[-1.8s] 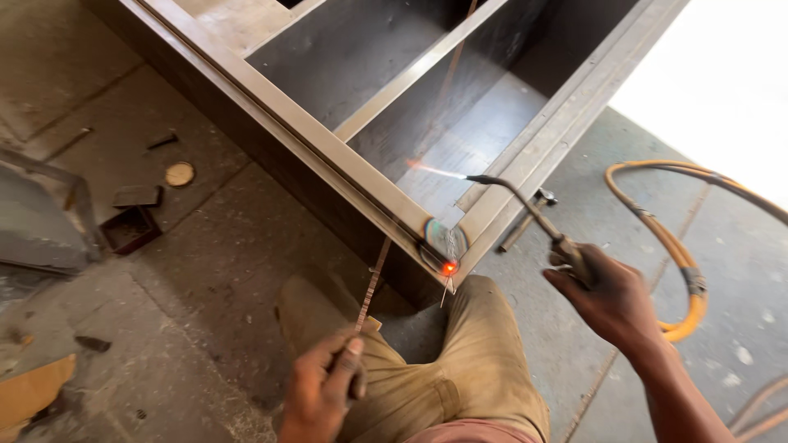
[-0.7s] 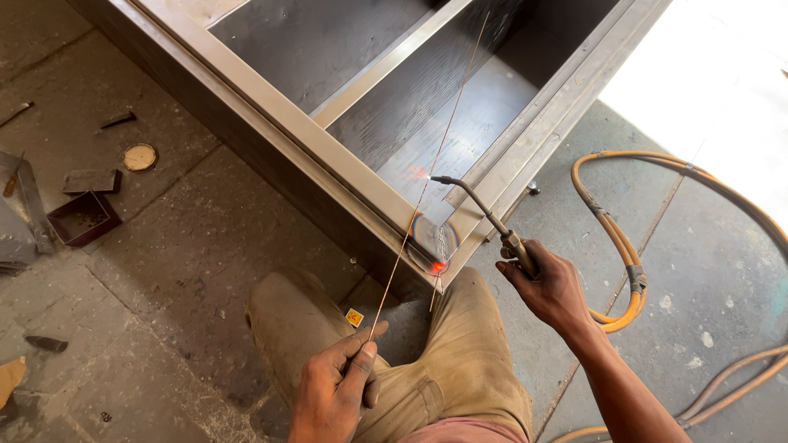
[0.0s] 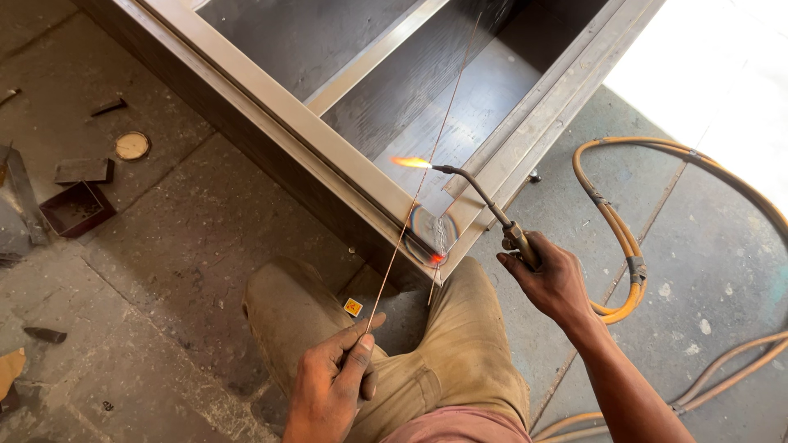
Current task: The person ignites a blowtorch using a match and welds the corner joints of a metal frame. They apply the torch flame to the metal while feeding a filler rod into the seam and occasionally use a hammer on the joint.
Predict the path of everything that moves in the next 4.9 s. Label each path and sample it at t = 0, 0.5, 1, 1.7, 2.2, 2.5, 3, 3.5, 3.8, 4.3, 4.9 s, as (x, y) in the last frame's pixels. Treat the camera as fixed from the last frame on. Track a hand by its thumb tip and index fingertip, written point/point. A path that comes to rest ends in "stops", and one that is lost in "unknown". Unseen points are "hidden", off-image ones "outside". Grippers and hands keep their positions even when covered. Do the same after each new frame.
gas welding torch with orange hoses: (511, 228) (510, 228) (562, 253) (546, 312) (523, 371) (522, 369) (518, 368) (518, 367) (522, 360) (518, 336) (513, 334)
thin copper filler rod: (406, 223) (382, 272) (147, 232) (257, 304) (340, 407) (345, 406) (344, 408) (340, 409) (342, 406) (349, 405) (375, 405)
left hand: (369, 338)/(381, 320) (363, 335)/(373, 308) (20, 319)/(48, 239) (340, 277)/(345, 266) (341, 404)/(337, 395) (343, 406)/(339, 393) (340, 411)/(333, 398) (339, 410)/(332, 397) (341, 409)/(337, 396) (346, 408)/(338, 396) (368, 420)/(365, 403)
right hand: (499, 259)/(511, 246) (500, 259)/(512, 243) (541, 280)/(556, 262) (535, 338)/(551, 324) (511, 381)/(524, 356) (511, 382)/(523, 356) (508, 379)/(520, 357) (507, 381)/(518, 354) (511, 373)/(524, 349) (508, 354)/(523, 333) (504, 354)/(518, 328)

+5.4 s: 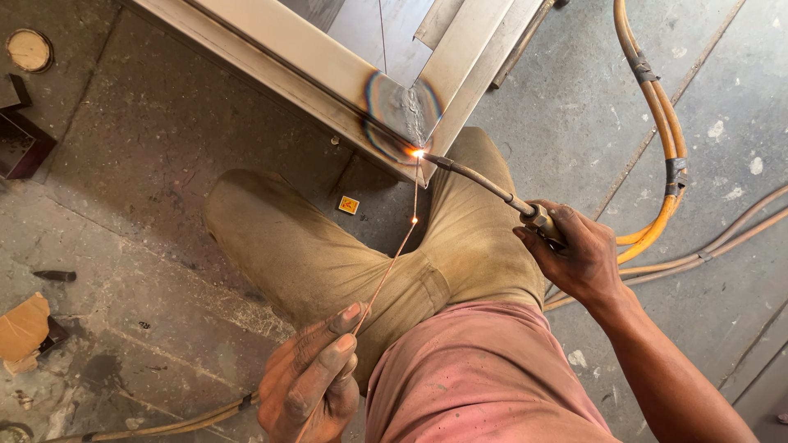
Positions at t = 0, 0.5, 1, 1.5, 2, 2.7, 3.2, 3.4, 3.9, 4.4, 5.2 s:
gas welding torch with orange hoses: (527, 209) (526, 212) (526, 211) (525, 213) (527, 213) (539, 228) (524, 217) (524, 216) (534, 244) (529, 236) (484, 168)
thin copper filler rod: (357, 329) (356, 329) (353, 328) (352, 327) (355, 326) (348, 327) (361, 328) (357, 328) (355, 335) (355, 328) (394, 303)
left hand: (349, 347)/(340, 336) (344, 351)/(339, 338) (339, 342)/(333, 331) (342, 339)/(334, 328) (346, 338)/(335, 325) (338, 344)/(332, 330) (357, 343)/(351, 332) (348, 343)/(343, 332) (333, 364)/(333, 355) (334, 365)/(329, 353) (526, 226)/(521, 197)
right hand: (517, 233)/(532, 203) (516, 235)/(531, 205) (514, 234)/(529, 204) (514, 235)/(530, 205) (515, 235)/(530, 207) (523, 243)/(540, 219) (513, 236)/(528, 208) (512, 236)/(527, 208) (522, 260)/(538, 239) (519, 254)/(535, 231) (506, 234)/(535, 197)

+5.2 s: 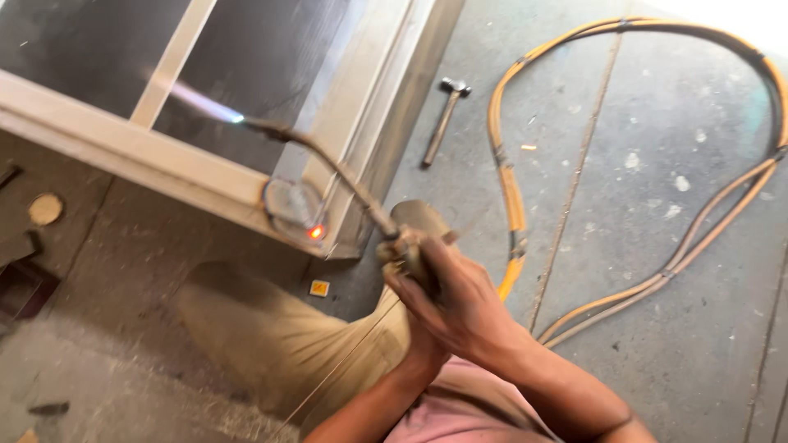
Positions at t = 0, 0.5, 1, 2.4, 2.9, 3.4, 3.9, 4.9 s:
gas welding torch with orange hoses: (390, 234) hidden hidden outside outside (223, 366) (433, 237) (457, 305)
thin copper filler rod: (339, 365) (374, 286) (289, 348) (249, 355) (256, 362) hidden hidden (198, 377)
ball-peen hammer: (443, 119) (446, 112) (479, 112) (426, 268) (414, 243) (455, 257) stops
left hand: (442, 275)/(436, 251) (319, 301)/(331, 286) (226, 401)/(242, 357) outside/(236, 390) outside/(241, 389) (337, 378)/(361, 366) (454, 288)/(467, 286) (197, 380)/(186, 368)
right hand: (413, 283)/(427, 248) (421, 107)/(432, 108) (455, 132)/(463, 126) (444, 272)/(404, 297) (453, 252)/(424, 243) (520, 231)/(526, 200) (407, 285)/(423, 248) (455, 329)/(463, 305)

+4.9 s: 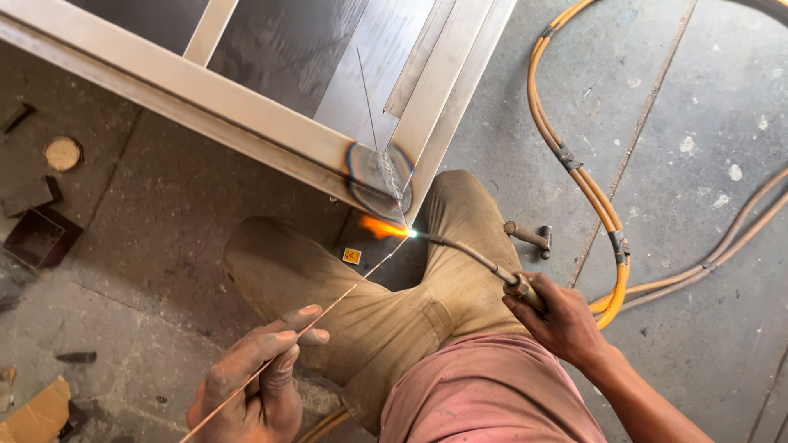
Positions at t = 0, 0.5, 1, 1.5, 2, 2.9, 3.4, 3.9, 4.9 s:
thin copper filler rod: (289, 342) (298, 326) (296, 330) (295, 330) (292, 328) (293, 329) (296, 328) (292, 327) (282, 323)
left hand: (288, 345)/(278, 334) (293, 331)/(285, 322) (287, 335)/(282, 325) (284, 335)/(278, 325) (288, 332)/(280, 321) (292, 331)/(284, 319) (298, 328)/(292, 320) (298, 322)/(291, 309) (300, 309)/(292, 299)
right hand: (508, 304)/(517, 281) (508, 298)/(517, 281) (505, 299)/(512, 281) (495, 304)/(508, 276) (489, 306)/(500, 277) stops

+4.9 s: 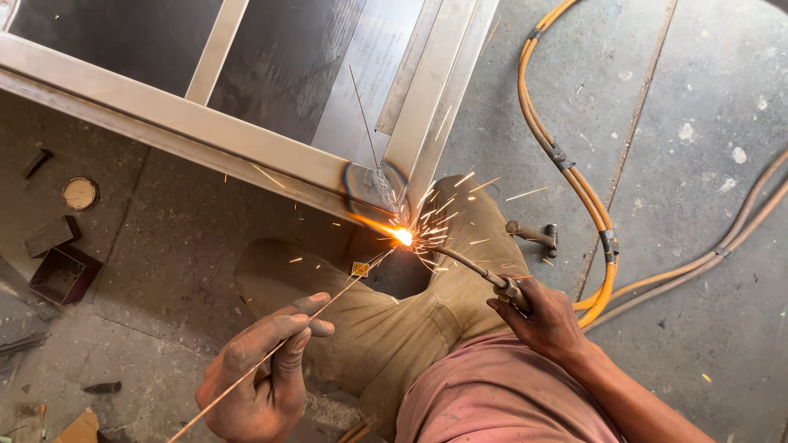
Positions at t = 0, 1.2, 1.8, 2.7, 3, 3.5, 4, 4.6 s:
thin copper filler rod: (284, 341) (267, 358) (270, 357) (269, 356) (258, 355) (260, 359) (250, 361) (269, 358)
left hand: (301, 326)/(293, 317) (319, 320)/(303, 307) (314, 320)/(300, 309) (308, 323)/(296, 311) (311, 313)/(299, 301) (313, 315)/(302, 302) (316, 309)/(306, 296) (319, 311)/(309, 298)

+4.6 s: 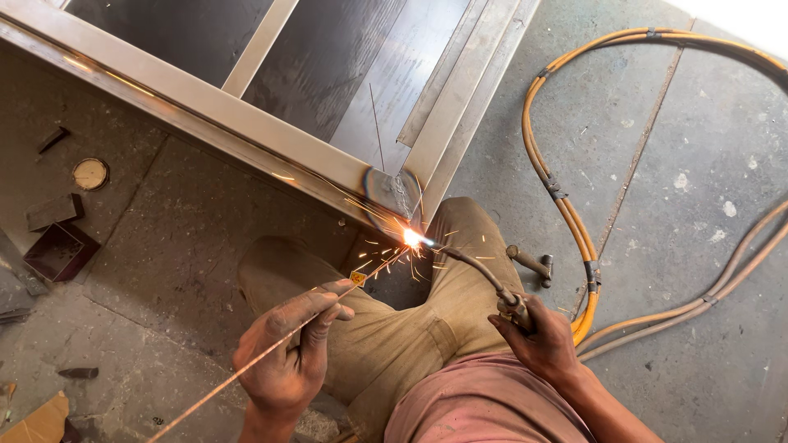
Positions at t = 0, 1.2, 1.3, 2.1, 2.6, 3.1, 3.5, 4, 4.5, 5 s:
thin copper filler rod: (277, 345) (285, 358) (286, 357) (282, 353) (282, 349) (288, 350) (294, 354) (291, 350) stops
left hand: (330, 305)/(323, 291) (320, 328)/(311, 322) (320, 328)/(311, 320) (326, 319)/(314, 310) (326, 313)/(313, 305) (331, 313)/(322, 304) (333, 317)/(324, 306) (334, 314)/(327, 304) (336, 310)/(328, 298) (337, 306)/(327, 296)
right hand: (491, 321)/(508, 299) (488, 318)/(503, 292) (488, 318)/(503, 293) (485, 315)/(502, 295) (485, 315)/(502, 294) (484, 315)/(498, 291) stops

